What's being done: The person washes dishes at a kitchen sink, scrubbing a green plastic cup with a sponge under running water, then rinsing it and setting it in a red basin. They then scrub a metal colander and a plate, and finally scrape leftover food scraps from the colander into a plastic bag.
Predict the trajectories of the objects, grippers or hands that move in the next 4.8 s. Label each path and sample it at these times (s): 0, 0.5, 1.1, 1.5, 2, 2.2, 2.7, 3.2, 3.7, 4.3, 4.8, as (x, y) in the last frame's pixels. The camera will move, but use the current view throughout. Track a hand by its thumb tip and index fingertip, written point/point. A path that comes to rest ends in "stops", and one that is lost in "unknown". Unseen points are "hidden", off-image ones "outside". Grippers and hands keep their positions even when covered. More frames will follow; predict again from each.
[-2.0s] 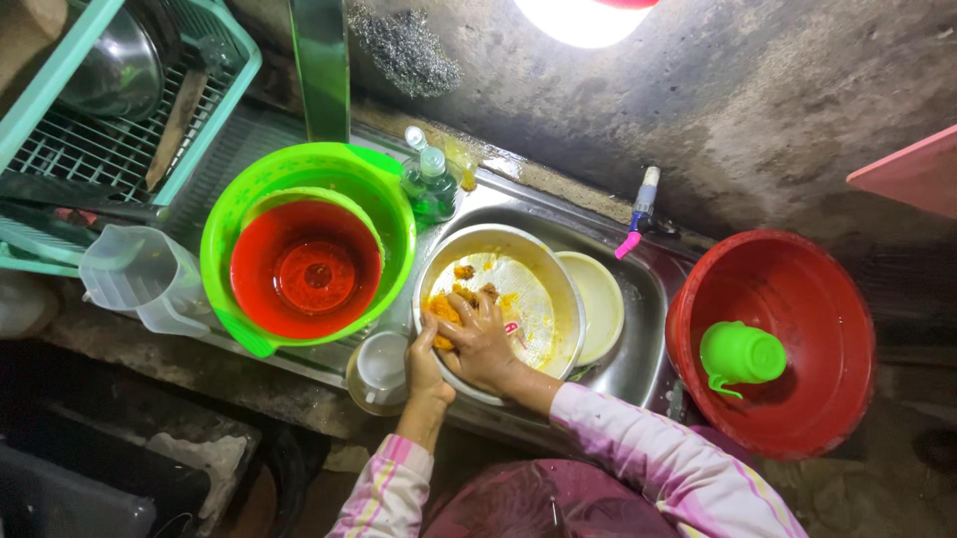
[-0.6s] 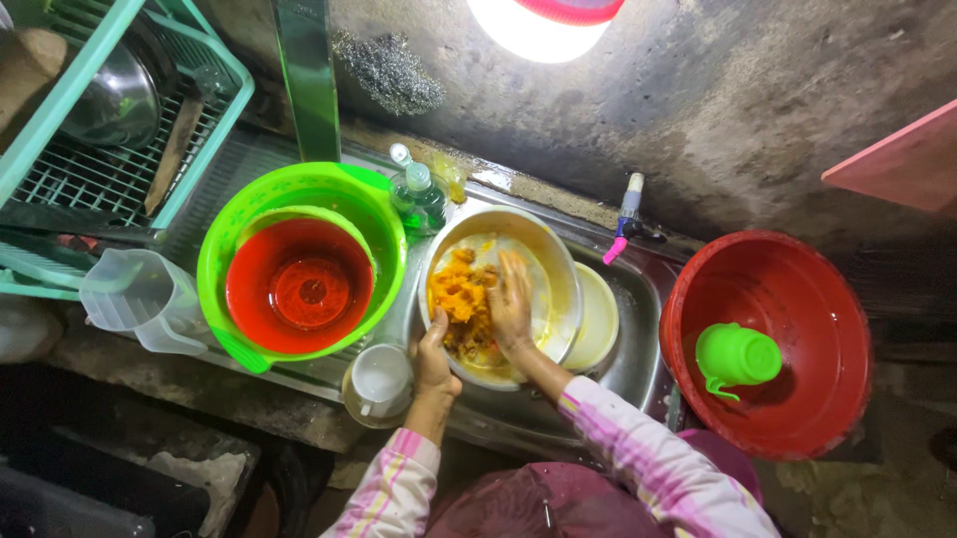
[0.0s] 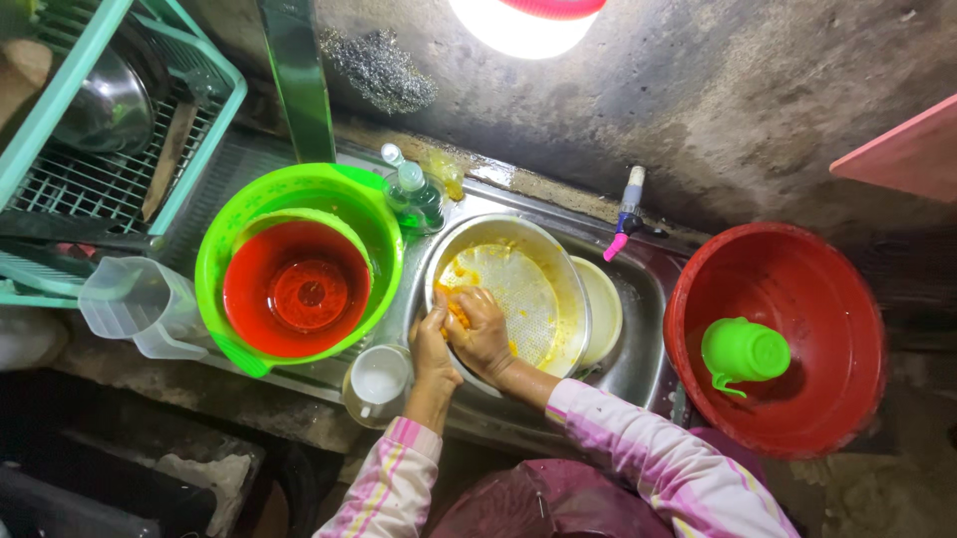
round metal colander: (507, 303) (499, 309) (482, 328) (488, 340) (492, 322) (480, 350) (510, 383) (496, 385) (476, 323) (435, 314) (539, 399)
orange food scraps: (456, 308) (444, 318) (443, 343) (449, 354) (442, 349) (435, 375) (465, 395) (452, 407) (436, 373) (417, 361) (491, 451)
yellow plastic wrapper: (444, 172) (444, 172) (447, 176) (451, 171) (469, 338) (464, 356) (490, 377) (476, 385) (469, 358) (444, 352) (548, 454)
small brown food scrap: hidden hidden hidden hidden (458, 195) (458, 195) (458, 195) (491, 219) hidden hidden (577, 448)
left hand: (436, 294)/(448, 291) (428, 308)/(444, 303) (410, 329)/(428, 320) (414, 341)/(437, 332) (412, 333)/(430, 319) (404, 357)/(427, 343) (442, 389)/(456, 379) (429, 400)/(444, 386) (409, 367)/(422, 343) (381, 365)/(409, 332) (474, 458)/(484, 428)
right hand: (443, 315)/(448, 300) (433, 323)/(444, 312) (466, 207)/(462, 208) (456, 184)/(460, 184) (494, 337)/(487, 325) (519, 329)/(517, 318) (497, 224)/(486, 201) (493, 212)/(488, 210) (562, 385)/(553, 375) outside outside

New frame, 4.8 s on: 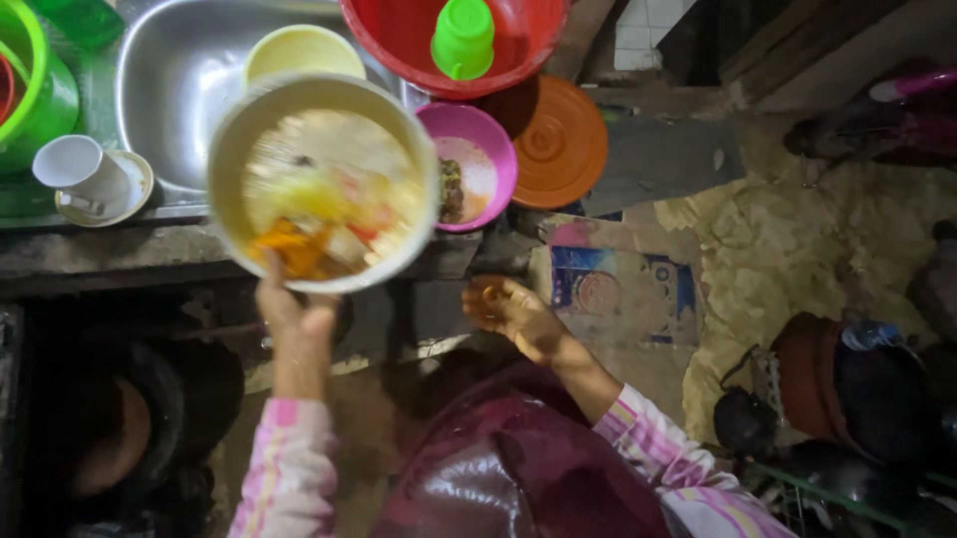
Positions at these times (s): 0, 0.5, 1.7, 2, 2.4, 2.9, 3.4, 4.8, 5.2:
round metal colander: (323, 182) (551, 220) (551, 144) (517, 176) (495, 239) (506, 238) (522, 219) (562, 131) (534, 176)
orange food scraps: (296, 248) (516, 269) (507, 171) (477, 199) (502, 253) (507, 257) (512, 261) (530, 265) hidden
yellow plastic wrapper: (307, 197) (533, 229) (531, 145) (505, 181) (491, 263) (495, 269) (499, 275) hidden hidden
small brown food scrap: (304, 161) (561, 203) (553, 160) (526, 184) hidden hidden hidden hidden hidden
clear plastic bag: hidden hidden (509, 242) (503, 273) (503, 289) (505, 283) (501, 276) (516, 261) (509, 253)
left hand: (266, 250)/(287, 234) (493, 276)/(512, 258) (503, 221)/(500, 220) (485, 255)/(479, 240) (463, 263)/(446, 240) (465, 266)/(455, 241) (463, 258)/(452, 237) (478, 244)/(466, 209) (479, 247)/(466, 215)
right hand: (501, 304)/(478, 288) (604, 266)/(592, 262) (569, 201)/(560, 188) (530, 231)/(521, 218) (541, 242)/(534, 220) (553, 240)/(545, 224) (562, 228)/(564, 216) (581, 179)/(572, 172) (566, 203)/(562, 202)

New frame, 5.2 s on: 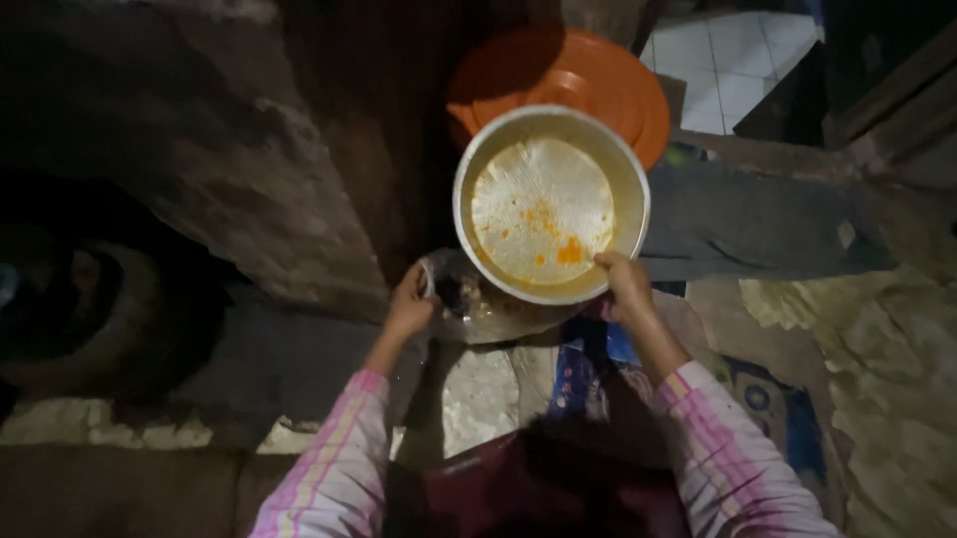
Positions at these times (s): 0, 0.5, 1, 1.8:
round metal colander: (552, 205) (501, 254) (478, 270) (476, 252)
clear plastic bag: (490, 303) hidden hidden (570, 322)
left hand: (446, 286)/(437, 236) (396, 270)/(434, 270) (433, 322)/(443, 323) (428, 295)/(446, 291)
right hand: (596, 251)/(590, 254) (578, 270)/(572, 268) (535, 278)/(523, 255) (582, 252)/(580, 245)

